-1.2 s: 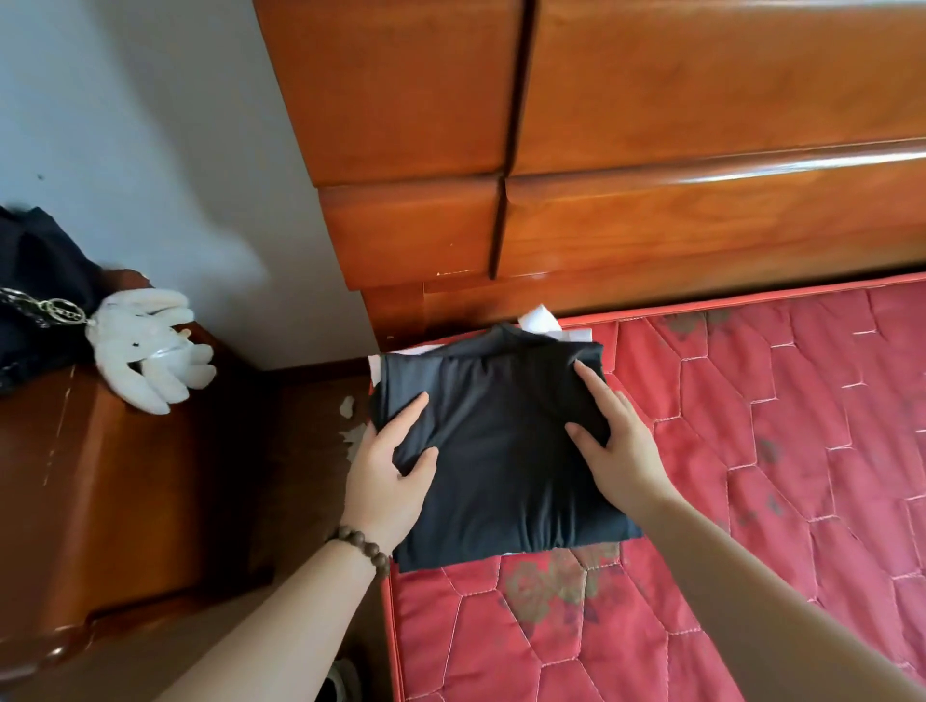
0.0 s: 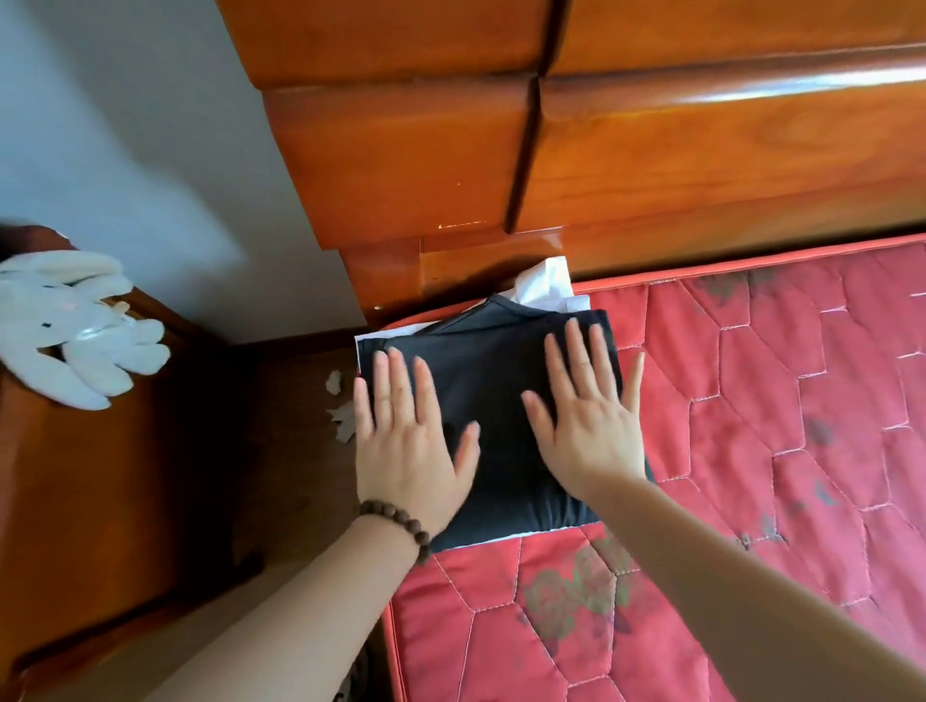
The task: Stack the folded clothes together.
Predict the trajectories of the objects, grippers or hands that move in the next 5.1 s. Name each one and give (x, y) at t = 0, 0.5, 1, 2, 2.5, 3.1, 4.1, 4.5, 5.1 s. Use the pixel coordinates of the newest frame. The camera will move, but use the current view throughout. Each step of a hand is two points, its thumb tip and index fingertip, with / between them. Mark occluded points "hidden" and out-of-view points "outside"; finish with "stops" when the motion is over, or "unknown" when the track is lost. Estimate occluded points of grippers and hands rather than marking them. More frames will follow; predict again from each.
left hand: (469, 420)/(416, 361) (496, 491)/(456, 407) (583, 694)/(497, 416) unknown
right hand: (528, 392)/(549, 339) (532, 431)/(552, 380) outside unknown

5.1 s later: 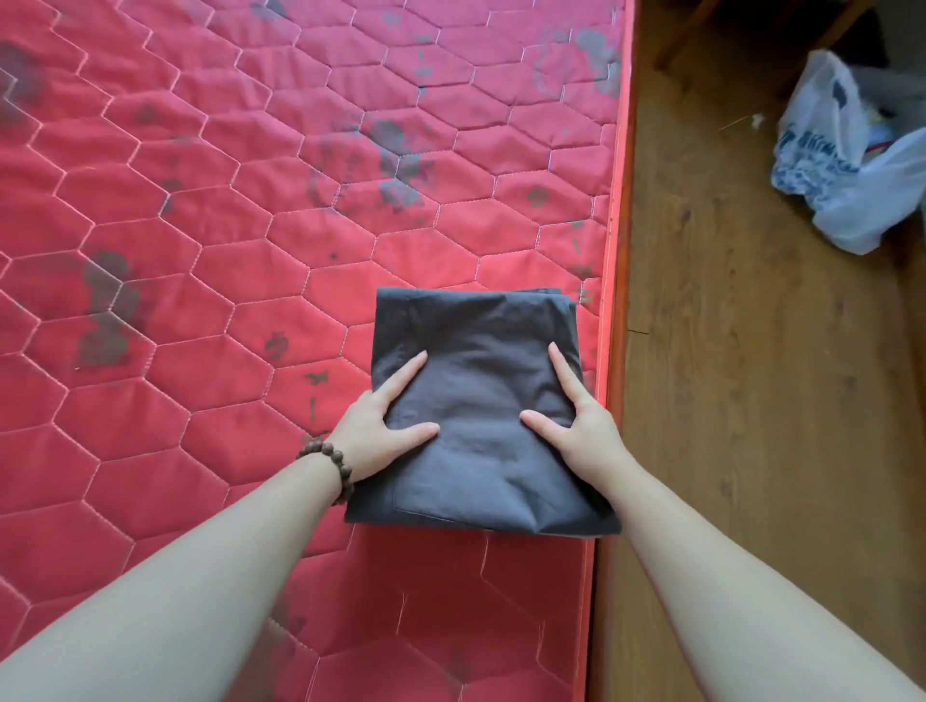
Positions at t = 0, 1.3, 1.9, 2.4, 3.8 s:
folded gray clothes: (479, 408) hidden hidden outside outside

